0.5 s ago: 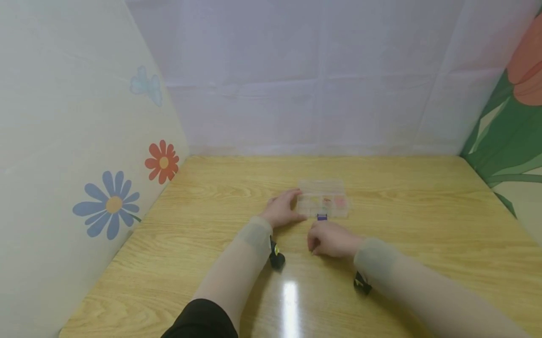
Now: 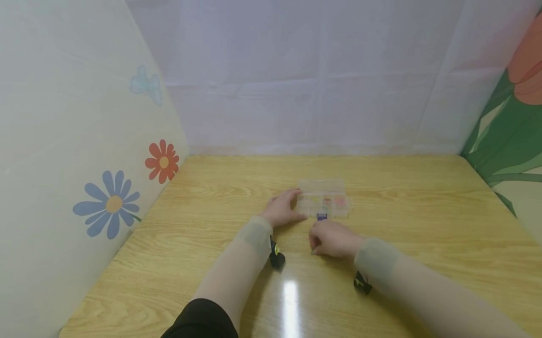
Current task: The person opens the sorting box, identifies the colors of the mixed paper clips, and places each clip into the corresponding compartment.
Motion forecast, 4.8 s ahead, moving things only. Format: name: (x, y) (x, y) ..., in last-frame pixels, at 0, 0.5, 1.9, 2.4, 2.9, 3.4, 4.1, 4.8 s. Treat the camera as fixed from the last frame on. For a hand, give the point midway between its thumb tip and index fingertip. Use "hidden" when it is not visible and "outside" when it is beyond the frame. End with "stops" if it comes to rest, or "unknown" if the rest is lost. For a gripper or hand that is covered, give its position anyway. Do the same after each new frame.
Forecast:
green paper clip: (313, 253) (311, 251) (320, 211) (324, 199) (325, 202) (325, 205) hidden hidden
right hand: (306, 251) (305, 251) (314, 211) (317, 197) (317, 200) (316, 202) (313, 214) (310, 229)

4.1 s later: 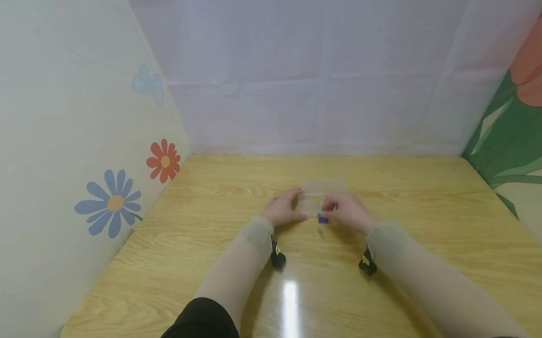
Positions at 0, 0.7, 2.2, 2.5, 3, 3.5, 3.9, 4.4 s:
green paper clip: (321, 234) (321, 234) (323, 235) (323, 236) (323, 235) (324, 217) (328, 202) (326, 205)
right hand: (314, 214) (311, 230) (316, 237) (316, 237) (314, 236) (318, 217) (322, 204) (320, 204)

